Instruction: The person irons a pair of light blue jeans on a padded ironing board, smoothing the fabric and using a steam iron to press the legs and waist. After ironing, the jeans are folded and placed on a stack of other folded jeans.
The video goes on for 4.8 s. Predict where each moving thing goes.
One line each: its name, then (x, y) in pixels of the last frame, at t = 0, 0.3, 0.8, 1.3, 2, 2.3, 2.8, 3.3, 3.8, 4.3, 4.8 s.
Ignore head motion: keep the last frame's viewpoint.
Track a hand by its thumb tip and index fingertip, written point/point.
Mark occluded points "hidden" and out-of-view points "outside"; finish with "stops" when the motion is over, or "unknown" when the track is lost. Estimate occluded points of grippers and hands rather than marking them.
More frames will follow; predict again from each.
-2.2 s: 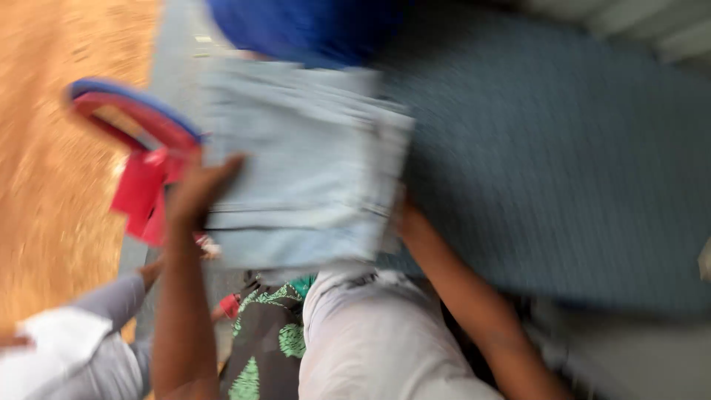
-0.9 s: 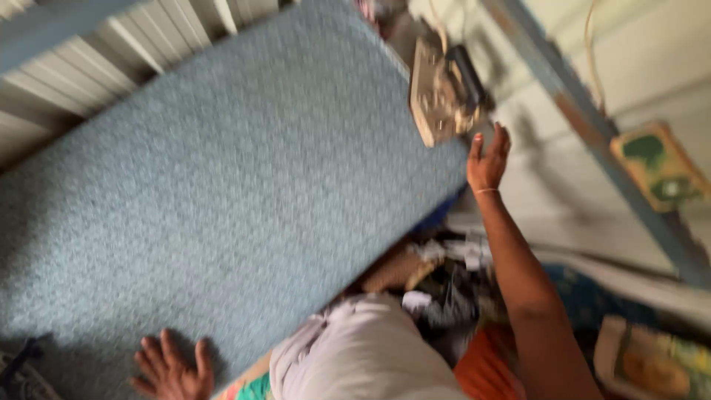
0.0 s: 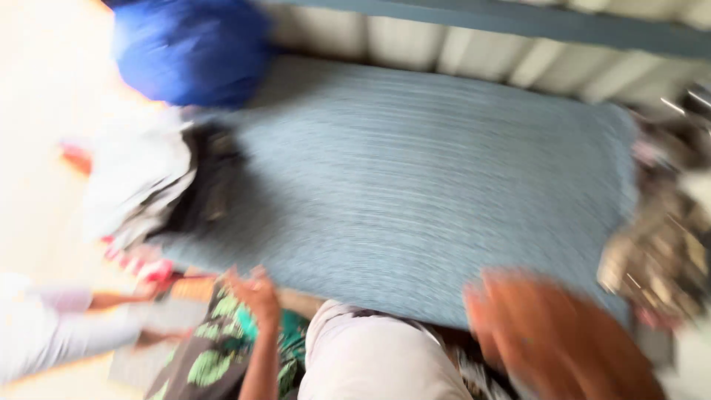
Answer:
blue plastic bag: (191, 50) (191, 50) (191, 50) (192, 46) (324, 188) (315, 194) (304, 198) stops
brown shirt: hidden hidden hidden hidden (359, 60) (359, 60) (359, 60) (359, 60) (424, 76) (514, 144) (514, 144)
red and cream plaid shirt: hidden hidden hidden hidden (369, 167) (365, 187) (331, 195) (338, 231) (341, 234) (333, 240) (336, 254)
left hand: (259, 260)/(226, 262) (288, 220)/(275, 207) (184, 60)/(211, 95) (201, 71)/(207, 70) (299, 255)/(312, 258) (324, 257)/(315, 236) (301, 207)/(248, 186) (327, 204)/(315, 190) (325, 205)/(316, 195) (296, 199)/(298, 190) (337, 224)/(324, 195)
right hand: (521, 337)/(484, 294) (359, 350)/(254, 277) (420, 120)/(415, 98) (415, 214)/(413, 208) (332, 256)/(342, 214) (344, 311)/(342, 279) (346, 205)/(355, 196) (339, 100)/(361, 44) (440, 97)/(444, 88) (388, 171)/(427, 136) (352, 240)/(359, 235)

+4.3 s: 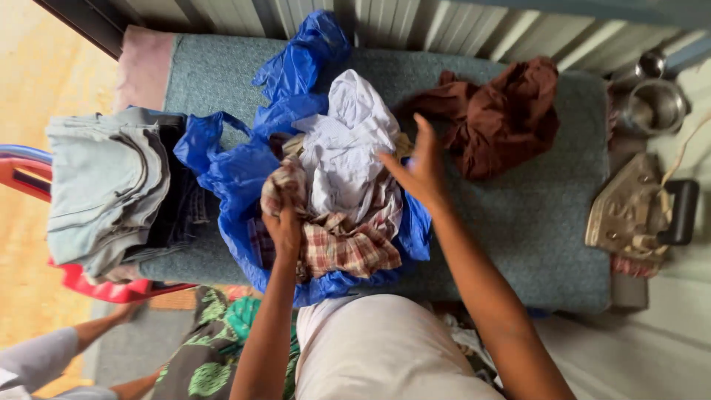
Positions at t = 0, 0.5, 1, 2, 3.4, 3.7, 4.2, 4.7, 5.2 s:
blue plastic bag: (278, 183) (278, 183) (278, 183) (320, 200) (290, 112) (215, 38) (206, 33) stops
brown shirt: (498, 117) (498, 117) (498, 117) (498, 117) (498, 117) (498, 117) (498, 117) (468, 127) (385, 178)
red and cream plaid shirt: (328, 231) (334, 245) (322, 240) (293, 217) hidden hidden hidden hidden hidden
left hand: (287, 193)/(287, 184) (334, 214)/(317, 186) (317, 192)/(311, 179) (276, 303)/(233, 278) (301, 170)/(239, 168) (180, 66)/(176, 86) (298, 187)/(273, 171) (256, 244)/(233, 236) (299, 207)/(294, 194)
right hand: (383, 155)/(419, 117) (350, 229)/(355, 222) (408, 244)/(437, 232) (320, 168)/(331, 174) (351, 108)/(374, 98) (247, 52)/(271, 25) (347, 149)/(351, 127) (513, 117)/(494, 117) (521, 179)/(509, 185)

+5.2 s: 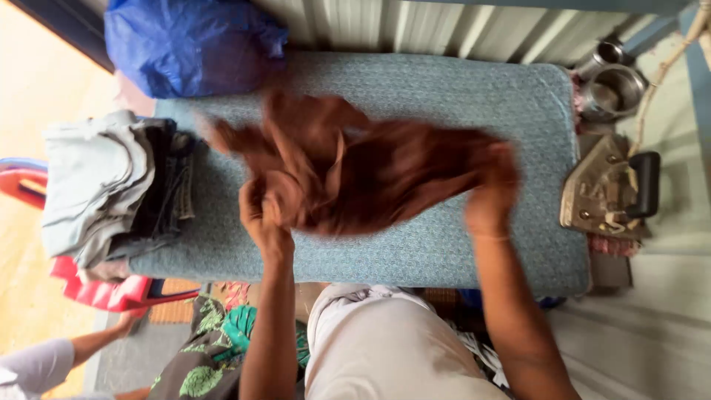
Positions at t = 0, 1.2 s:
brown shirt: (355, 167) (338, 199)
left hand: (276, 198)/(272, 186) (310, 329)/(301, 300)
right hand: (479, 158)/(469, 165) (380, 212)/(379, 193)

